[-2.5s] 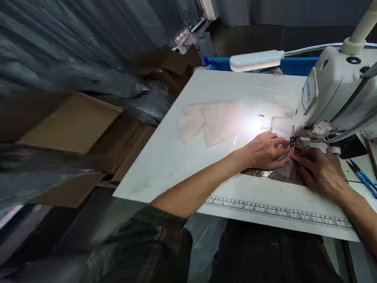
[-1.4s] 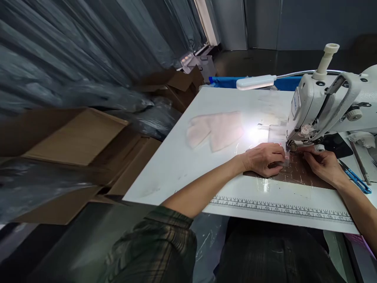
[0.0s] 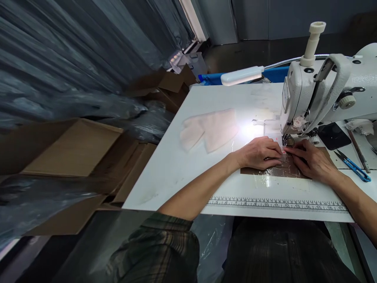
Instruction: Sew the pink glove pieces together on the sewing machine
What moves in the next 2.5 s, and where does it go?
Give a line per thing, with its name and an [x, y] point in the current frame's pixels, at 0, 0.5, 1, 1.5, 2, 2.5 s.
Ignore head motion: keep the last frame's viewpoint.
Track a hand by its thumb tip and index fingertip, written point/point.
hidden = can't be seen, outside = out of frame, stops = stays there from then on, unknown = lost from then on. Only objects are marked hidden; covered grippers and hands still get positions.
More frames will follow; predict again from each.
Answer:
sheer pale pink fabric piece: [282, 154] [279, 147] [278, 144] [274, 136] [274, 134] [269, 123]
left hand: [281, 162]/[279, 162] [276, 161]/[280, 159] [277, 159]/[280, 152] [278, 156]/[279, 148] [279, 154]/[280, 144] [278, 141]/[279, 124]
right hand: [292, 157]/[283, 149] [290, 156]/[281, 149] [288, 157]/[281, 150] [296, 147]/[290, 146] [297, 147]/[297, 147] [297, 150]/[295, 151]

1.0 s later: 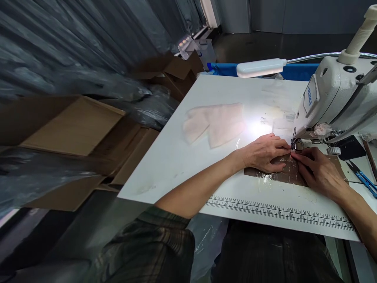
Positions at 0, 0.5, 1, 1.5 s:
sheer pale pink fabric piece: [287, 147] [284, 138] [284, 136] [280, 124]
left hand: [285, 163]/[289, 156] [287, 161]/[287, 152] [288, 159]/[289, 147] [288, 144]/[291, 126]
right hand: [298, 163]/[290, 154] [308, 154]/[299, 151] [309, 154]/[307, 153] [307, 156]/[304, 156]

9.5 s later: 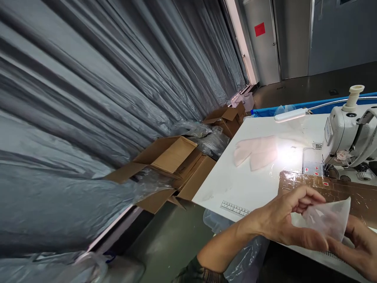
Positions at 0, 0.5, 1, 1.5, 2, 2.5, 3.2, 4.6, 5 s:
sheer pale pink fabric piece: [327, 219] [324, 198] [326, 190] [322, 186] [321, 185] [326, 190] [308, 187] [314, 189] [313, 188]
left hand: [337, 260]/[329, 207] [317, 196]/[319, 179] [311, 167]/[305, 167] [305, 157]/[298, 166] [308, 168]/[305, 163] [314, 193]/[317, 179] [302, 183]/[301, 171] [308, 186]/[305, 173] [309, 186]/[305, 173]
right hand: [324, 243]/[318, 230] [339, 215]/[336, 214] [334, 181]/[333, 183] [338, 173]/[341, 183] unknown

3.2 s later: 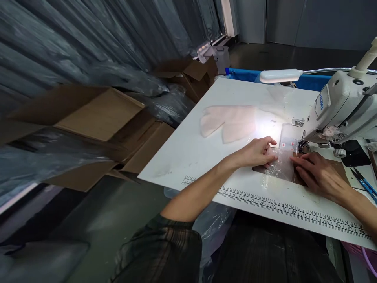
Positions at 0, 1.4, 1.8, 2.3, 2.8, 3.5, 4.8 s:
sheer pale pink fabric piece: [283, 164] [287, 165] [287, 164] [288, 165] [287, 165] [292, 168] [291, 165]
left hand: [279, 159]/[278, 148] [283, 162]/[281, 149] [283, 163]/[281, 150] [282, 163]/[281, 150] [283, 163]/[281, 150] [293, 164]/[291, 163] [295, 158]/[298, 149]
right hand: [300, 165]/[291, 158] [309, 165]/[297, 158] [305, 176]/[293, 172] [308, 172]/[293, 166] [308, 173]/[293, 168] [306, 176]/[293, 173] [305, 169]/[294, 161]

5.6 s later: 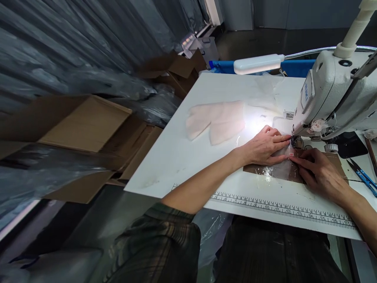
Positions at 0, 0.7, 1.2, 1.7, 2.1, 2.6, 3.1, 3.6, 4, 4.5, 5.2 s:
left hand: [287, 156]/[293, 145] [288, 157]/[290, 145] [287, 163]/[287, 159] [287, 158]/[286, 152] [285, 133]/[281, 129] [284, 144]/[287, 138] [287, 163]/[283, 164] [290, 153]/[290, 154] [288, 162]/[287, 163] [286, 165]/[285, 166] [286, 166]/[283, 169]
right hand: [300, 166]/[288, 159] [300, 165]/[288, 159] [301, 165]/[289, 159] [300, 165]/[290, 157] [299, 164]/[290, 154] [305, 161]/[292, 153] [306, 160]/[297, 153] [301, 163]/[291, 155] [296, 175]/[283, 171] [303, 162]/[291, 151] [301, 161]/[290, 151]

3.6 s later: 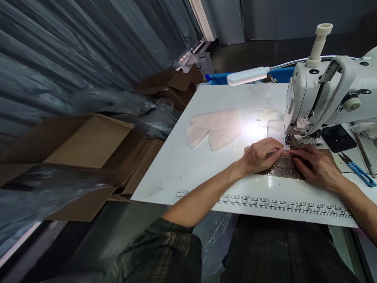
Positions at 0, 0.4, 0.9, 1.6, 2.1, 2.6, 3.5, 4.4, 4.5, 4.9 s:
sheer pale pink fabric piece: [283, 160] [282, 163] [284, 162] [284, 162] [285, 160] [281, 153] [280, 142] [276, 135] stops
left hand: [283, 151]/[284, 151] [283, 159]/[282, 161] [282, 163]/[281, 164] [282, 164]/[280, 167] [283, 170]/[281, 169] [280, 168]/[282, 162] [279, 162]/[282, 153] [280, 160]/[283, 145] [280, 160]/[283, 145] [281, 158]/[283, 141]
right hand: [295, 159]/[286, 153] [292, 171]/[279, 169] [297, 158]/[286, 150] [296, 158]/[286, 150] [296, 160]/[284, 155] [294, 156]/[285, 148] [293, 156]/[286, 149] unknown

